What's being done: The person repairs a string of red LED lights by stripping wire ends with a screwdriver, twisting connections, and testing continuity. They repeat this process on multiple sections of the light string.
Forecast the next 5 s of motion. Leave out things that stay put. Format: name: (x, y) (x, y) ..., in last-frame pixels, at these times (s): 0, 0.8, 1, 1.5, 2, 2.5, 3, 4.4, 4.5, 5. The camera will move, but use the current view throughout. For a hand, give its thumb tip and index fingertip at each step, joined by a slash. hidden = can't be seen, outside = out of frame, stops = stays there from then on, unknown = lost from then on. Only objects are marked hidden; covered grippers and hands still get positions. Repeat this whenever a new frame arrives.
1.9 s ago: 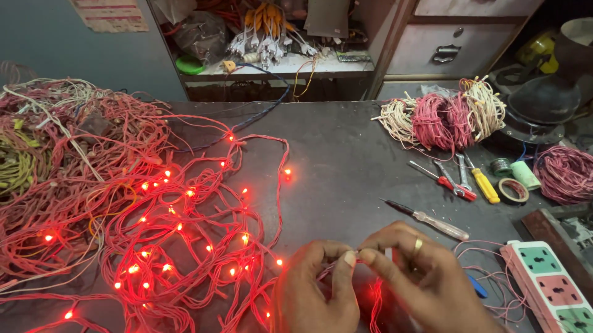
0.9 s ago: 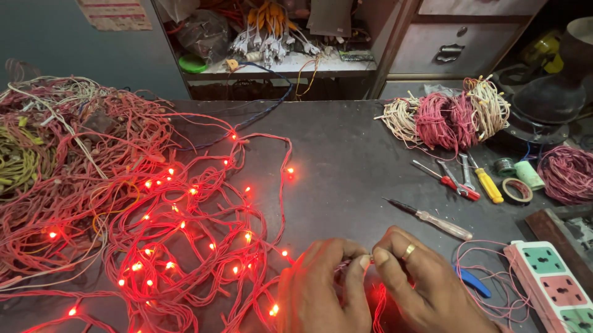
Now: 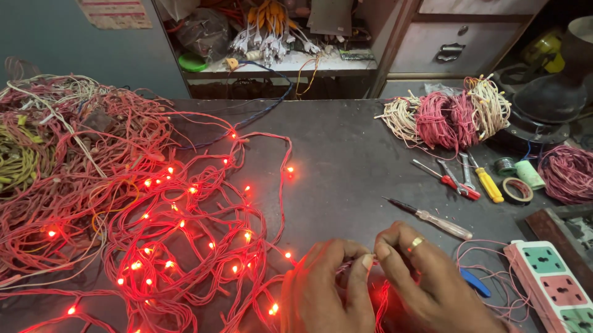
left hand: (366, 261)/(362, 260) (365, 260)/(359, 254) (357, 257)/(354, 252) (356, 258)/(354, 245) (364, 263)/(358, 254) (363, 268)/(363, 261) (357, 266)/(355, 260) (346, 250)/(343, 243) (348, 250)/(348, 243) (350, 244)/(349, 245)
right hand: (384, 254)/(381, 256) (383, 259)/(382, 262) (398, 244)/(394, 256) (382, 272)/(370, 246) (379, 262)/(379, 255) (387, 267)/(385, 257) (387, 270)/(373, 257) (383, 257)/(376, 243) (373, 268)/(366, 252) (371, 264)/(362, 256)

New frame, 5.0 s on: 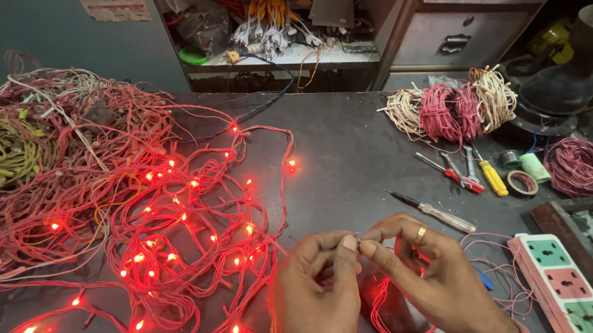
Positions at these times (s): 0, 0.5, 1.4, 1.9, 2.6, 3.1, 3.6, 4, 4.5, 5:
clear-handled tester screwdriver: (432, 211) (432, 211) (432, 211) (432, 211) (432, 211) (432, 211) (432, 211) (426, 208) (445, 183) (456, 199)
left hand: (352, 237)/(351, 238) (352, 238)/(348, 236) (357, 245)/(352, 246) (362, 249)/(359, 249) (355, 240)/(353, 240) (355, 238)/(355, 236) (353, 237)/(352, 233) (349, 239)/(343, 232) (352, 242)/(341, 236) (360, 259)/(359, 244)
right hand: (373, 257)/(364, 249) (381, 246)/(378, 239) (386, 243)/(383, 235) (384, 241)/(383, 235) (379, 251)/(375, 239) (373, 253)/(370, 238) (377, 244)/(374, 229) (425, 217)/(423, 202) (456, 202)/(458, 182) (502, 177)/(495, 151)

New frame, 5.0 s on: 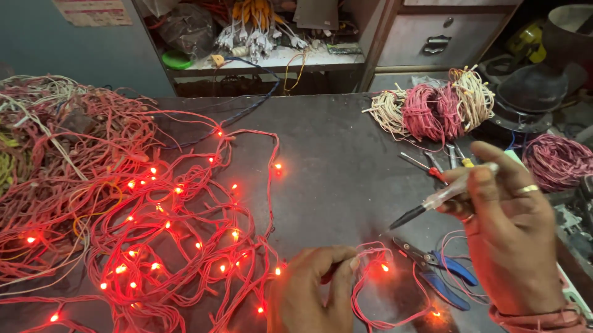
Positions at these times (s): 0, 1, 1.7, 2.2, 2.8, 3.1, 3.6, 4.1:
clear-handled tester screwdriver: (440, 197) (416, 213) (415, 212) (415, 212) (415, 211) (420, 209) (467, 194) (428, 202)
left hand: (349, 261)/(347, 245) (351, 266)/(349, 258) (351, 267)/(351, 255) (352, 267)/(353, 257) (351, 266)/(353, 252) (348, 259)/(345, 245) (313, 251)/(306, 248) (334, 258)/(328, 245)
right hand: (483, 175)/(475, 150) (453, 180)/(432, 163) (457, 179)/(432, 162) (456, 180)/(431, 164) (461, 179)/(434, 165) (471, 175)/(460, 152) (529, 169)/(541, 160) (481, 176)/(489, 164)

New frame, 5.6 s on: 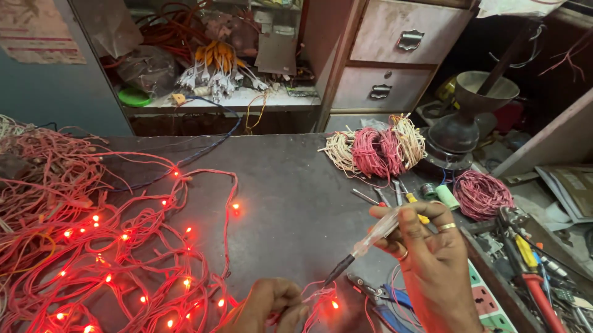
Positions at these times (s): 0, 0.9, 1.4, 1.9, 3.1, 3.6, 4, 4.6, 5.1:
clear-handled tester screwdriver: (365, 244) (367, 238) (367, 243) (367, 243) (365, 244) (369, 241) (369, 241) (362, 226) (359, 237)
left hand: (300, 302)/(288, 288) (291, 295)/(281, 279) (300, 301)/(290, 280) (301, 300)/(291, 278) (301, 302)/(289, 278) (303, 299)/(292, 275) (303, 298)/(294, 276) (302, 295)/(285, 265) (296, 287)/(285, 266)
right hand: (410, 216)/(406, 212) (416, 213)/(414, 205) (415, 212)/(411, 208) (415, 211)/(409, 210) (415, 213)/(408, 211) (416, 212)/(410, 208) (418, 210)/(413, 207) (376, 232)/(379, 218) (373, 255)/(382, 252)

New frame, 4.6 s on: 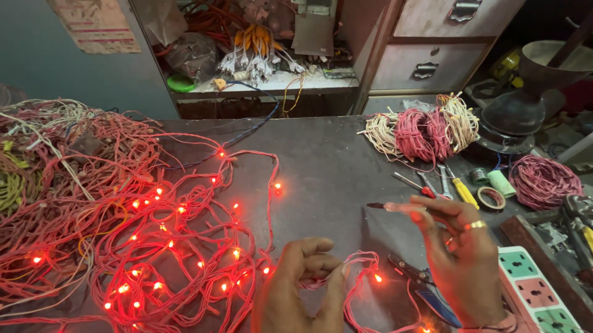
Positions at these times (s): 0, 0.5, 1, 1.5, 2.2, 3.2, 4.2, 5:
clear-handled tester screwdriver: (405, 208) (401, 218) (381, 224) (377, 222) (377, 222) (377, 222) (377, 222) (427, 192)
left hand: (340, 273)/(324, 243) (335, 265)/(324, 245) (332, 266)/(327, 246) (333, 259)/(327, 249) (339, 257)/(334, 245) (338, 260)/(335, 242) (259, 226)/(242, 217) (248, 230)/(234, 219)
right hand: (417, 215)/(421, 202) (413, 239)/(422, 236) (401, 244)/(395, 231) (363, 266)/(360, 250) (357, 275)/(352, 252) (357, 263)/(357, 245) (374, 241)/(371, 225) (431, 210)/(435, 202)

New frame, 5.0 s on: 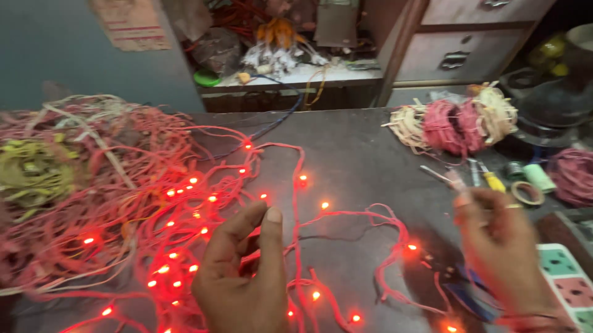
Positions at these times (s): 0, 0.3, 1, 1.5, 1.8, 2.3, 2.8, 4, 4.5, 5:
red LED light string: (211, 242) (211, 242) (232, 252) (236, 250) (229, 242) (232, 228) (234, 251) (249, 244) (252, 248) (275, 247)
clear-handled tester screwdriver: (458, 184) (453, 216) (344, 326) (450, 237) (483, 222) (498, 215) (293, 332) (324, 241) (482, 182) (512, 224)
left hand: (276, 219)/(263, 208) (219, 210)/(207, 203) (151, 210)/(140, 200) (216, 210)/(214, 201) (285, 264)/(282, 252) (258, 250)/(251, 242) (151, 221)/(144, 219) (229, 249)/(220, 236) (225, 238)/(216, 232) (223, 243)/(215, 233)
right hand: (459, 204)/(463, 196) (449, 219)/(447, 208) (334, 331)/(348, 324) (431, 236)/(430, 238) (456, 219)/(454, 229) (438, 222)/(442, 208) (324, 317)/(296, 302) (332, 240)/(328, 224) (459, 194)/(458, 176) (492, 223)/(494, 209)

